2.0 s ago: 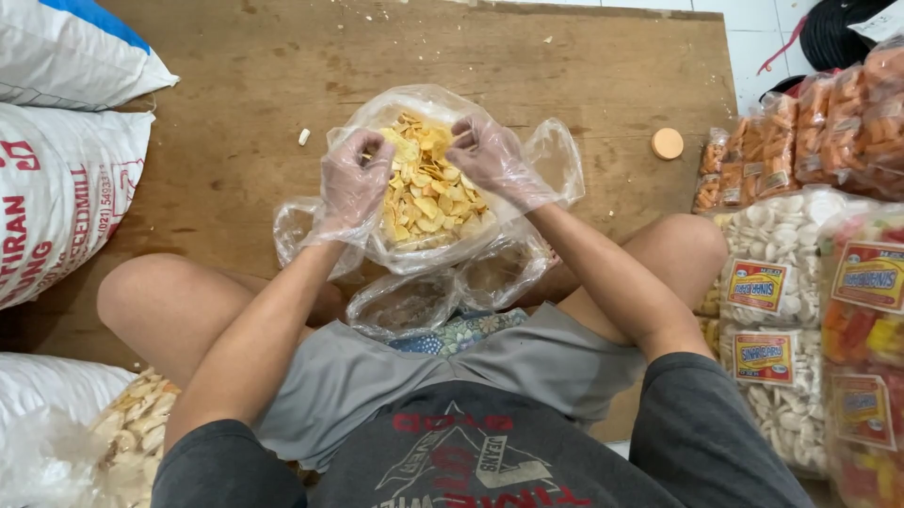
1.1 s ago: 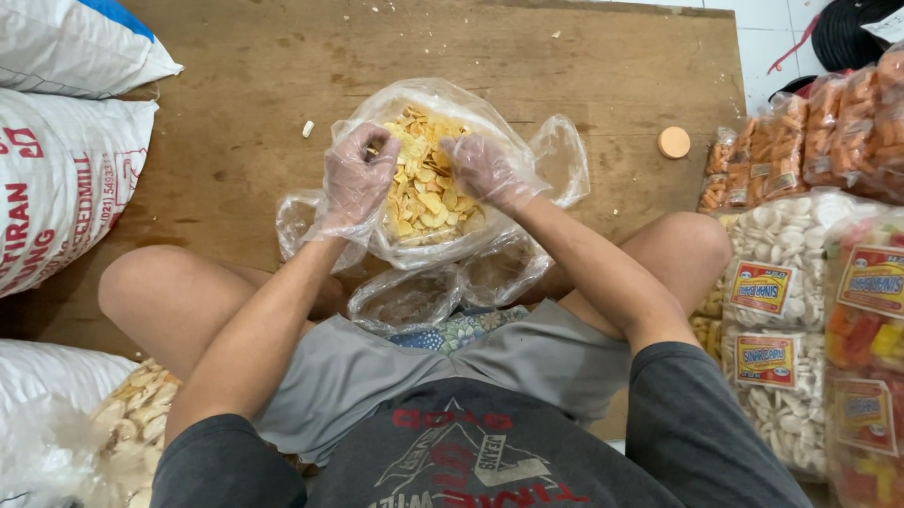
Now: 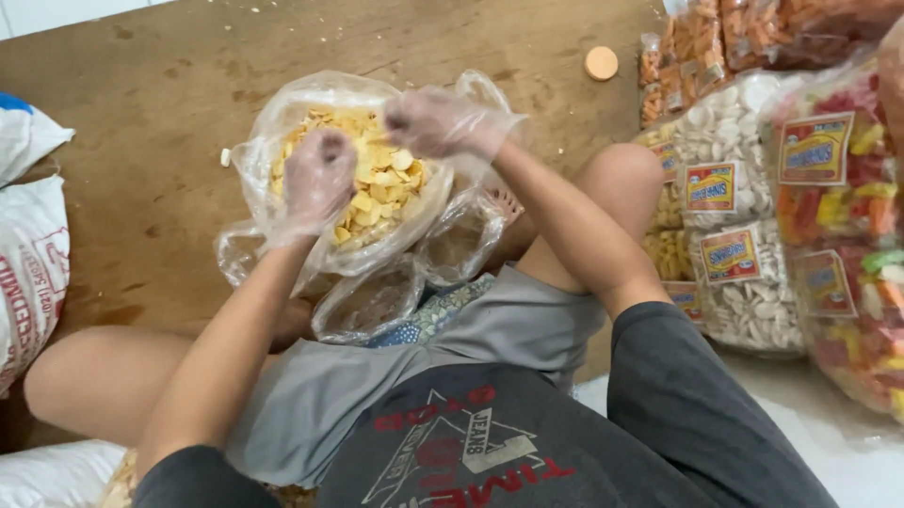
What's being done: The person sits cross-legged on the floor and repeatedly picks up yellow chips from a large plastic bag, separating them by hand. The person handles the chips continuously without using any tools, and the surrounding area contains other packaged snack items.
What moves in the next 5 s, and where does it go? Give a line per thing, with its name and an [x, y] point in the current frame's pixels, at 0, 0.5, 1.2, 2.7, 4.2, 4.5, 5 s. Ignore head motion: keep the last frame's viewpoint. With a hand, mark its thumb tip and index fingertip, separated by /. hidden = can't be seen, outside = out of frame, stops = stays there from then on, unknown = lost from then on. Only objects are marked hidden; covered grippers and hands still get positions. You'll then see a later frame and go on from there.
small bunch of yellow chips: [376, 130] [484, 73] hidden hidden hidden hidden hidden
left hand: [349, 146]/[350, 148] [474, 78]/[474, 75] [459, 76]/[471, 77] [332, 198]/[327, 186] [471, 88]/[477, 91] [444, 75]/[436, 85] [329, 199]/[326, 169]
right hand: [376, 140]/[402, 146] [491, 78]/[494, 90] [469, 75]/[474, 84] [388, 145]/[374, 144] [502, 91]/[499, 85] [468, 85]/[468, 78] [382, 177]/[370, 153]

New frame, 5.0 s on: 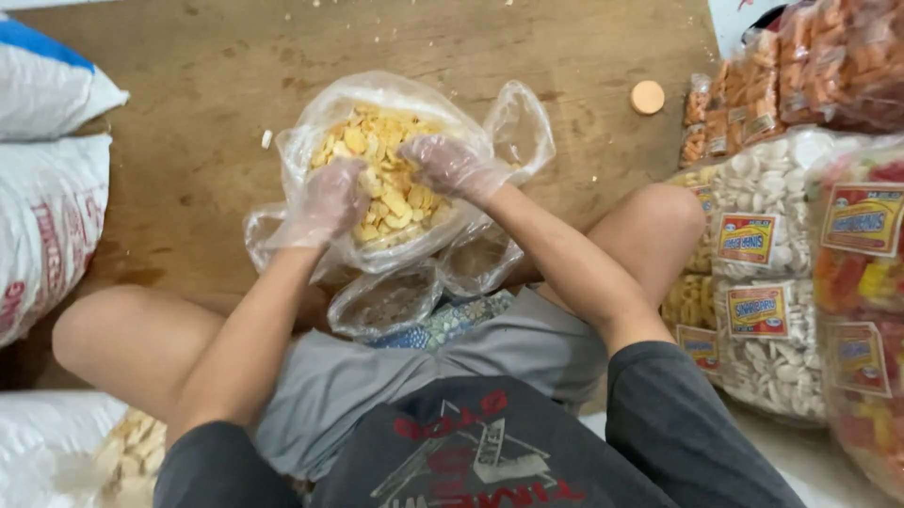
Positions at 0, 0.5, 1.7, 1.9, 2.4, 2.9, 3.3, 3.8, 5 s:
small bunch of yellow chips: hidden hidden hidden hidden hidden hidden [429, 141] [540, 99] hidden
left hand: [363, 198]/[365, 169] [342, 174]/[347, 180] [389, 179]/[387, 179] [392, 183]/[389, 182] [393, 178]/[391, 177] [385, 169]/[394, 162] [408, 156]/[414, 146] [517, 87]/[528, 95] [353, 136]/[343, 138]
right hand: [418, 184]/[410, 160] [405, 190]/[405, 173] [419, 174]/[422, 166] [427, 179]/[430, 180] [440, 174]/[439, 166] [437, 164]/[438, 153] [440, 161]/[445, 155] [556, 100]/[555, 101] [443, 147]/[454, 149]

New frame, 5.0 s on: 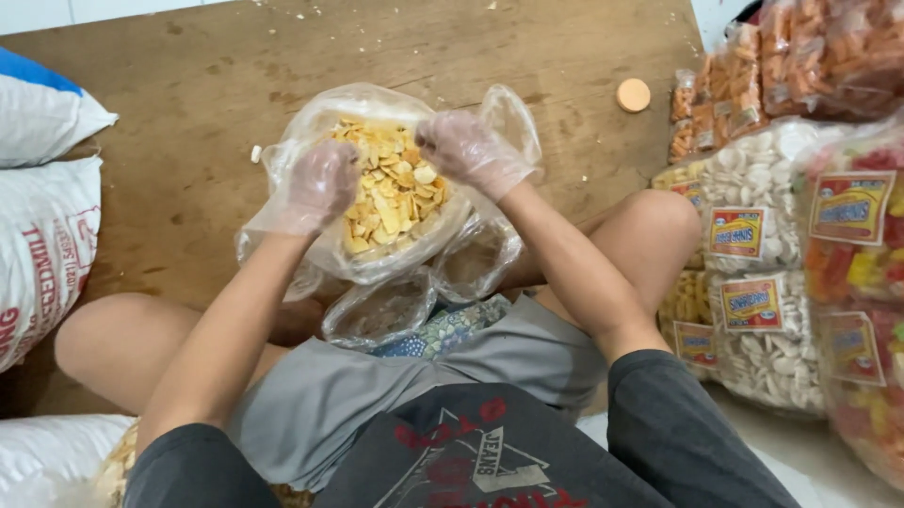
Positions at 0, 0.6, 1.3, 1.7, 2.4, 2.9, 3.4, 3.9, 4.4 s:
small bunch of yellow chips: hidden hidden hidden hidden [377, 154] [430, 125] [522, 104] [528, 100] hidden
left hand: [334, 144]/[324, 146] [347, 175]/[339, 142] [354, 175]/[357, 171] [360, 165]/[361, 161] [363, 163]/[368, 147] [411, 129]/[420, 122] [503, 100]/[512, 98] [509, 97]/[514, 101] [435, 113]/[441, 116]
right hand: [423, 150]/[434, 152] [419, 172]/[371, 148] [412, 172]/[407, 171] [403, 173]/[396, 168] [395, 165]/[394, 159] [448, 119]/[450, 124] [532, 99]/[527, 105] [544, 103]/[542, 107] [497, 104]/[494, 109]

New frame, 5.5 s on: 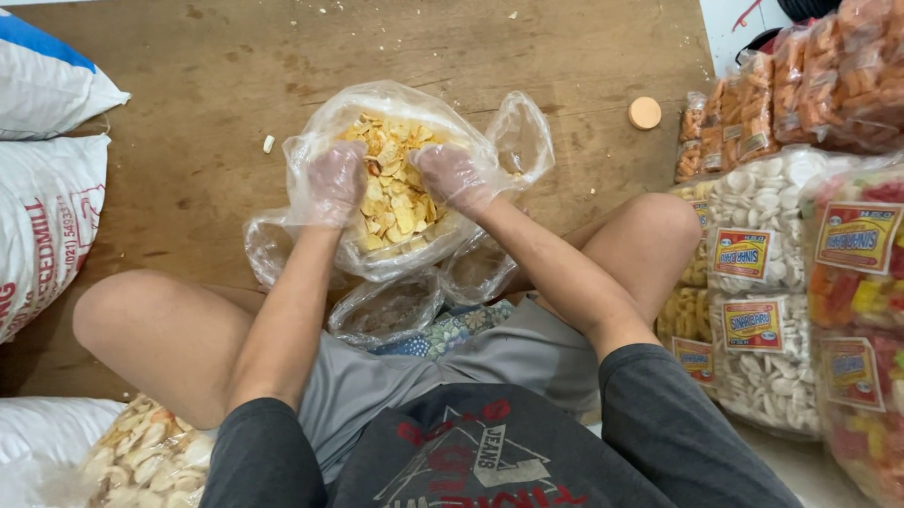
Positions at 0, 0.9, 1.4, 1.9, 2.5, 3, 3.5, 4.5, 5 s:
small bunch of yellow chips: hidden [399, 137] [400, 141] [401, 140] [415, 142] [519, 111] [542, 96] hidden hidden
left hand: [356, 166]/[362, 169] [378, 157]/[392, 130] [388, 151]/[394, 134] [398, 139]/[400, 132] [388, 155]/[389, 161] [488, 101]/[500, 95] [534, 91]/[531, 103] [519, 109]/[523, 120] [516, 112]/[522, 124]
right hand: [428, 179]/[428, 170] [408, 147]/[414, 147] [410, 145]/[414, 141] [405, 148]/[411, 142] [428, 156]/[430, 147] [555, 123]/[542, 115] [549, 95]/[551, 103] [516, 181]/[514, 178] [507, 189]/[507, 194]

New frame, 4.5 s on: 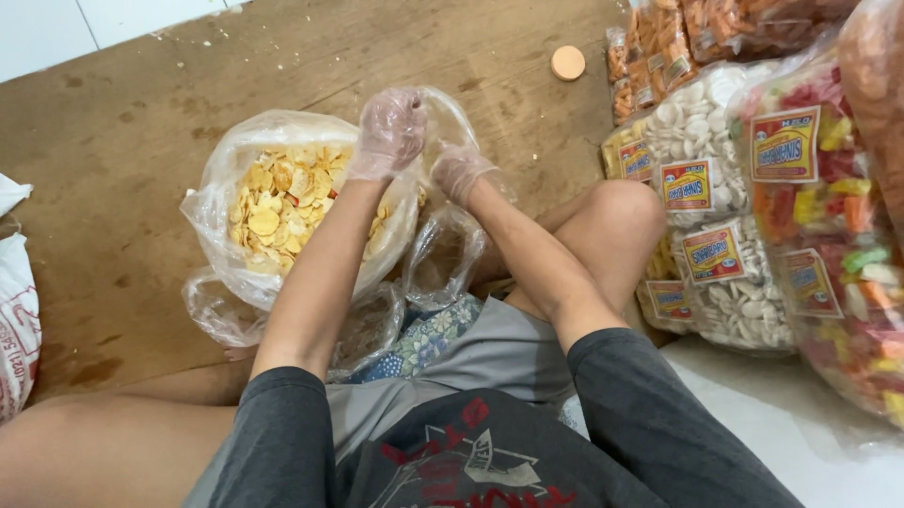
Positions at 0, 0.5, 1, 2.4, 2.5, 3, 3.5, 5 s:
left hand: [412, 109]/[420, 119] [409, 114]/[419, 125] [391, 115]/[403, 126] [269, 231]/[275, 214] [269, 229]/[273, 218] [259, 215]/[267, 203] [249, 202]/[256, 192] [422, 113]/[424, 118]
right hand: [446, 174]/[444, 171] [439, 185]/[441, 189] [443, 136]/[440, 143] [315, 198]/[313, 195] [318, 197]/[317, 195] [322, 184]/[313, 173] [296, 200]/[305, 196] [446, 107]/[438, 110]

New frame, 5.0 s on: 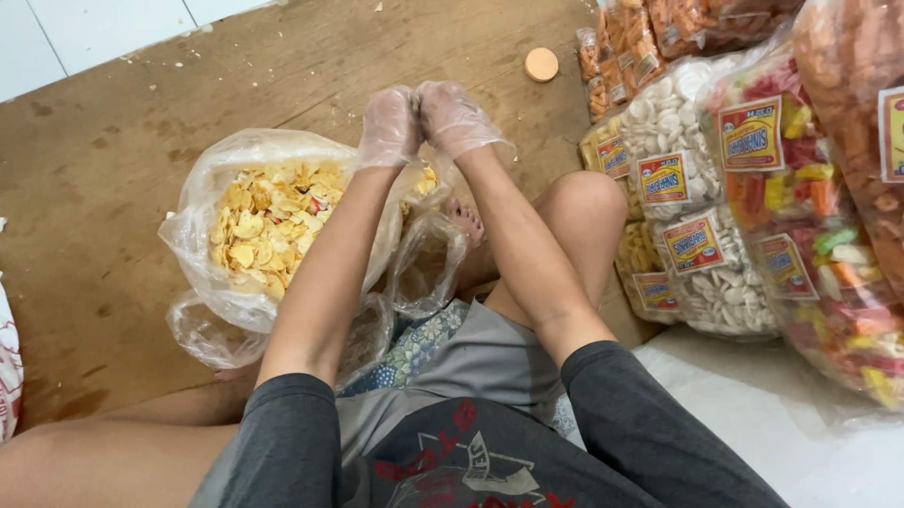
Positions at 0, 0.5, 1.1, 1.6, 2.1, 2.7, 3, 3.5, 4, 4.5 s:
small bunch of yellow chips: hidden hidden hidden hidden [305, 223] [270, 202] [265, 199] [258, 198] [263, 197] [284, 214]
left hand: [412, 114]/[414, 119] [373, 114]/[374, 116] [245, 239]/[241, 221] [286, 260]/[278, 232] [317, 262]/[308, 241] [285, 221]/[286, 211] [268, 211]/[269, 205] [247, 207]/[244, 196] [259, 202]/[262, 197] [282, 225]/[288, 222]
right hand: [434, 107]/[426, 111] [409, 118]/[404, 114] [309, 213]/[302, 204] [335, 254]/[321, 223] [328, 232]/[312, 229] [279, 197]/[273, 189] [268, 200]/[273, 190] [272, 197]/[264, 194] [273, 199]/[271, 199] [300, 224]/[300, 223]

